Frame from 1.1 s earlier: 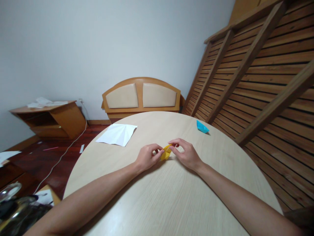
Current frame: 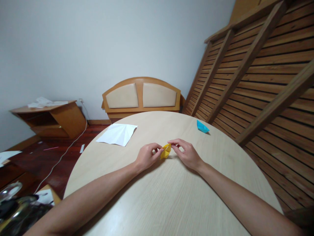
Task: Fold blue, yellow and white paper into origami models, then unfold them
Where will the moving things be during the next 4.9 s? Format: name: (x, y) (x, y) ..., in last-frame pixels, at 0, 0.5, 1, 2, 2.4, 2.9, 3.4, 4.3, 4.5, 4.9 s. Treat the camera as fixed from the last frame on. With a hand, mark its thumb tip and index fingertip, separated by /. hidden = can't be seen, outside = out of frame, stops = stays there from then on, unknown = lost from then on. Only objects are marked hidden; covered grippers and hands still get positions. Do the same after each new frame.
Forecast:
yellow origami crane: (166, 151) (166, 151) (166, 152) (166, 153) (167, 155) (168, 157) (167, 159) (169, 162) stops
right hand: (172, 145)/(167, 144) (172, 146)/(167, 144) (172, 147)/(169, 146) (171, 147)/(170, 147) (171, 147)/(168, 145) (169, 149)/(166, 147) (168, 152)/(165, 151) (168, 151)/(167, 149) (168, 151)/(167, 149) (169, 149)/(168, 146)

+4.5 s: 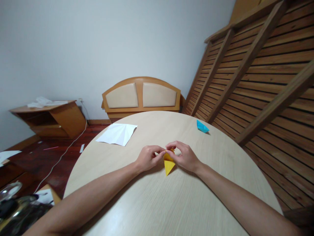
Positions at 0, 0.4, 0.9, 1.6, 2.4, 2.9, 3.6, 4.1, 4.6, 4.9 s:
yellow origami crane: (169, 162) (169, 162) (168, 161) (167, 151) (165, 144) (165, 145) (165, 148) stops
left hand: (166, 152)/(168, 154) (164, 151)/(167, 152) (163, 150)/(165, 151) (163, 153)/(163, 144) (162, 148)/(160, 145) (162, 151)/(164, 153) stops
right hand: (168, 151)/(166, 149) (168, 149)/(168, 146) (169, 153)/(166, 143) (170, 147)/(169, 140) (168, 151)/(166, 152) (168, 152)/(166, 154) (168, 152)/(168, 154) (169, 152)/(167, 154) (169, 152)/(168, 154) (170, 151)/(168, 142)

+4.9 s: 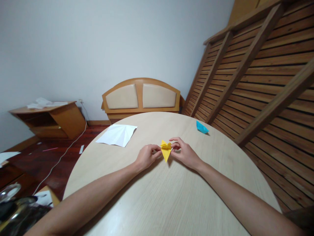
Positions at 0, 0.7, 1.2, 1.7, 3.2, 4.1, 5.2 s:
yellow origami crane: (166, 149) (165, 148) (204, 125) (212, 132) (208, 134) stops
white paper sheet: (117, 135) (117, 135) (117, 135) (117, 135) (117, 135) (124, 135) (172, 162)
left hand: (162, 152)/(163, 153) (160, 151)/(161, 150) (162, 156)/(163, 153) (162, 156)/(163, 153) (162, 156)/(163, 154) (145, 142)/(143, 141) (167, 166)/(167, 151)
right hand: (170, 152)/(168, 143) (171, 149)/(168, 148) (205, 128)/(209, 125) (214, 134)/(217, 132) (210, 140)/(216, 134) (177, 153)/(173, 145) (175, 155)/(173, 143)

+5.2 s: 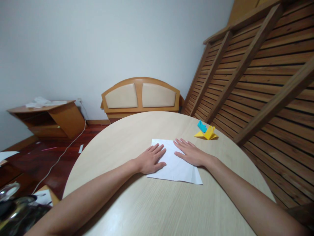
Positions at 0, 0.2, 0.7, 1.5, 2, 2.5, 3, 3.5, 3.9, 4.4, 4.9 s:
white paper sheet: (172, 161) (169, 158) (166, 156) (163, 151) (162, 148) (160, 146) (159, 143) (161, 144) (162, 143) (162, 145) (163, 146)
right hand: (174, 154)/(173, 142) (171, 152)/(169, 142) (170, 151)/(170, 140) (170, 152)/(171, 142) (176, 149)/(172, 144) (174, 151)/(171, 144) (173, 157)/(170, 153) (170, 150)/(172, 151) (171, 153)/(166, 148) (164, 170)/(158, 154) (169, 169)/(162, 153)

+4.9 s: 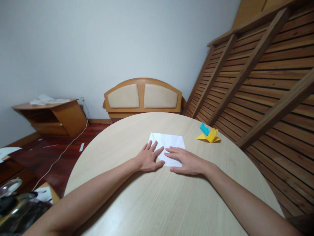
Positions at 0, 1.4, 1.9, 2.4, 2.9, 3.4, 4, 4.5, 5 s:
left hand: (165, 163)/(164, 147) (164, 166)/(168, 151) (164, 168)/(169, 151) (165, 167)/(171, 154) (166, 168)/(170, 153) (165, 165)/(170, 155) (167, 168)/(169, 153) (166, 167)/(170, 155) (166, 165)/(171, 157)
right hand: (171, 171)/(164, 154) (179, 156)/(177, 157) (173, 152)/(172, 149) (174, 153)/(170, 150) (173, 154)/(168, 151) (174, 156)/(169, 153) (175, 159)/(170, 157) (176, 160)/(173, 159) (175, 153)/(173, 152)

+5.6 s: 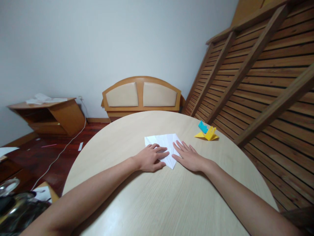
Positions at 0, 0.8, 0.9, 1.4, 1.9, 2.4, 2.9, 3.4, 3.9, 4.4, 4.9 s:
white paper sheet: (164, 147) (159, 146) (158, 146) (157, 146) (157, 144) (158, 144) (157, 143) (163, 143) stops
left hand: (166, 165)/(171, 155) (166, 164)/(165, 156) (165, 165)/(162, 159) (161, 160)/(159, 160) (161, 159)/(159, 160) (159, 151)/(159, 150) (158, 155)/(159, 157) (155, 150)/(155, 141) (164, 156)/(164, 146) (165, 157)/(163, 147) (169, 163)/(167, 150)
right hand: (172, 155)/(172, 144) (172, 154)/(166, 148) (172, 154)/(166, 151) (172, 159)/(171, 161) (172, 160)/(172, 161) (171, 155)/(167, 154) (170, 158)/(163, 156) (167, 166)/(161, 153) (167, 168)/(160, 158) (172, 157)/(161, 147) (177, 159)/(167, 156)

